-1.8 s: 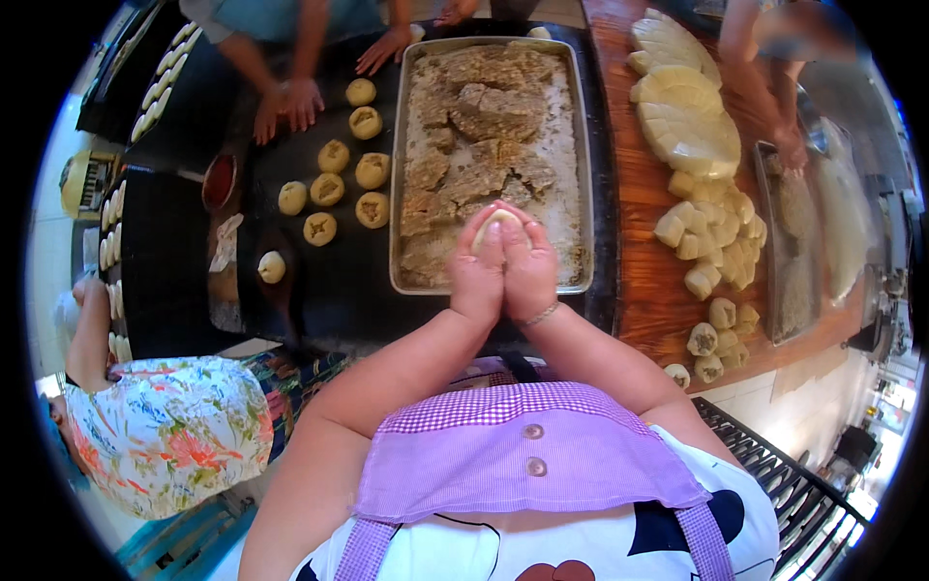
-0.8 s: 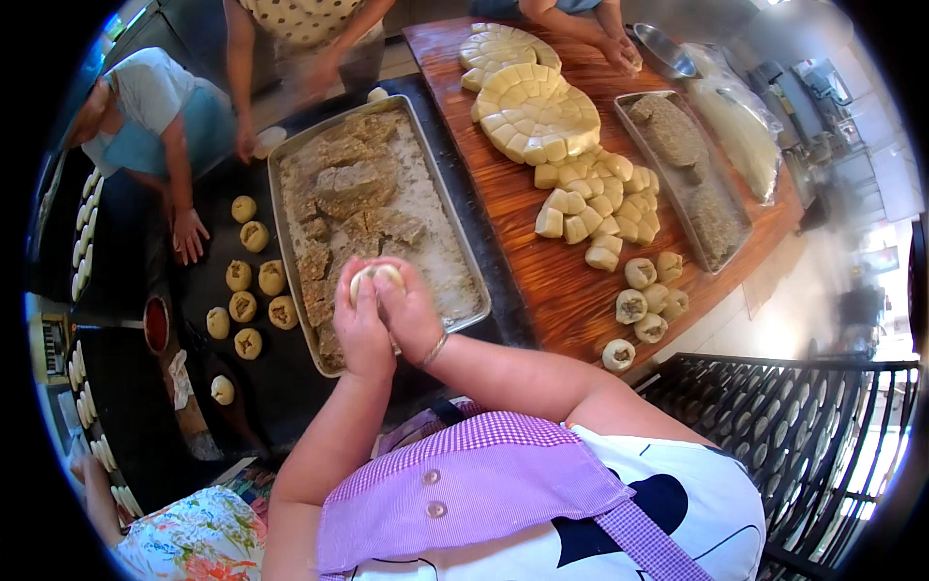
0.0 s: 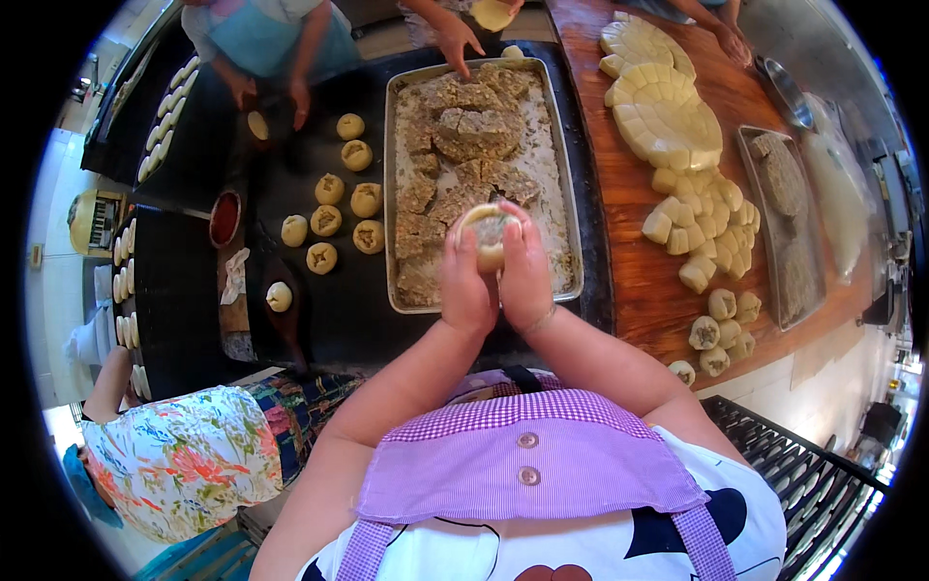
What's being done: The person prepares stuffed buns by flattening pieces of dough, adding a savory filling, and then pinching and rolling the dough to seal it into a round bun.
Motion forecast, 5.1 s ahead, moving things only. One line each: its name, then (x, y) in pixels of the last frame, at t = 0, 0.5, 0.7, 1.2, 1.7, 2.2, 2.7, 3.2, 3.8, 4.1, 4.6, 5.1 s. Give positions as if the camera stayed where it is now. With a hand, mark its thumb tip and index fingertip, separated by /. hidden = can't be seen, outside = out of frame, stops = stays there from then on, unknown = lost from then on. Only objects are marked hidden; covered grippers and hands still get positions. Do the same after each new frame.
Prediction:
stuffed dough bun: (488, 235) (496, 235) (486, 252) (501, 251) (524, 248) (527, 259) (519, 269) (507, 272) (492, 264) (493, 276) (444, 291) (342, 290)
left hand: (463, 232)/(473, 209) (489, 229)/(489, 210) (452, 233)/(483, 216) (493, 243)/(495, 209) (532, 258)/(525, 216) (518, 236)/(529, 228) (523, 262)/(530, 246) (518, 269)/(518, 247) (506, 272)/(496, 239) (506, 295)/(500, 245) (421, 266)/(442, 263) (325, 282)/(328, 279)
right hand: (509, 226)/(498, 210) (507, 231)/(503, 209) (497, 257)/(498, 218) (520, 235)/(508, 220) (533, 231)/(520, 236) (542, 216)/(514, 216) (548, 212)/(494, 223) (535, 231)/(503, 226) (513, 243)/(482, 239) (508, 226)/(466, 243) (485, 249)/(449, 275) (595, 268)/(584, 269)

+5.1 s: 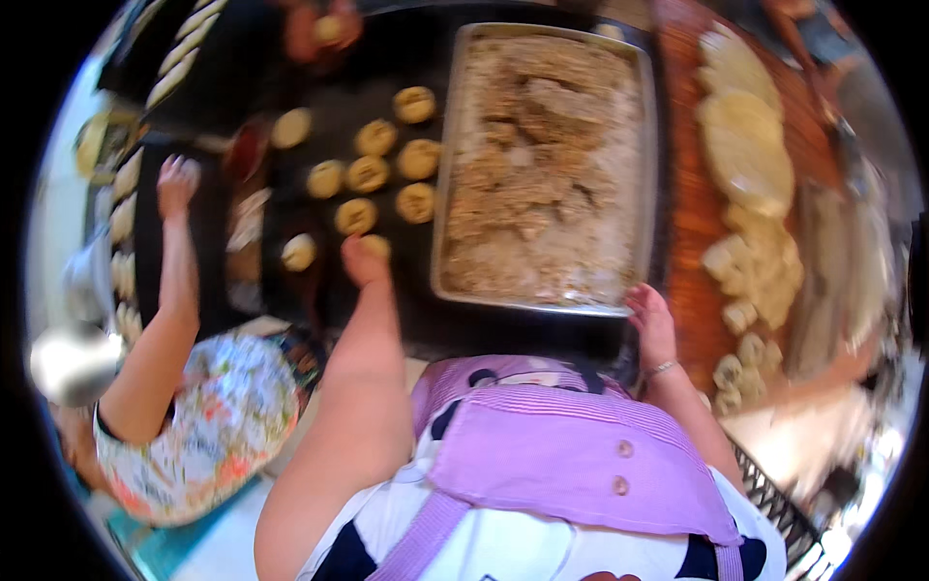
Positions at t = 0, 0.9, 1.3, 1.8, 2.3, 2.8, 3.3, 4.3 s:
piece of dough: (718, 259) (701, 268) (676, 332) (676, 344) (670, 345) (670, 343) (671, 347) (666, 339)
left hand: (355, 238)/(357, 234) (413, 268)/(401, 242) (483, 291)/(488, 273) (497, 301)/(505, 289) (512, 297)/(521, 282) (520, 303)/(528, 289) (538, 303)/(550, 287) (534, 318)/(542, 303)
right hand: (654, 293)/(639, 285) (698, 271)/(697, 272) (663, 347)/(701, 317) (667, 339)/(693, 314) (657, 318)/(683, 294) (691, 320)/(717, 311) (660, 319)/(689, 295) (662, 332)/(691, 310)

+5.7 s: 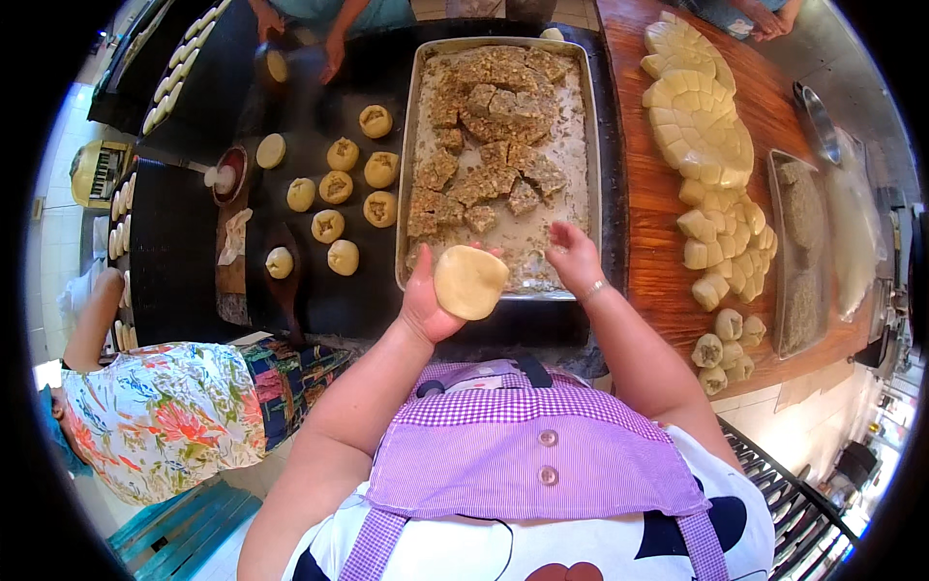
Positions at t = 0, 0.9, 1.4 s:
piece of dough: (469, 280) (492, 253) (521, 252)
chunk of brown filling: (523, 198) (499, 256) (531, 254)
left hand: (425, 240)/(480, 244) (490, 224)/(512, 225) (521, 227)/(533, 227)
right hand: (544, 250)/(553, 226) (513, 275)/(506, 234) (563, 225)/(520, 231)

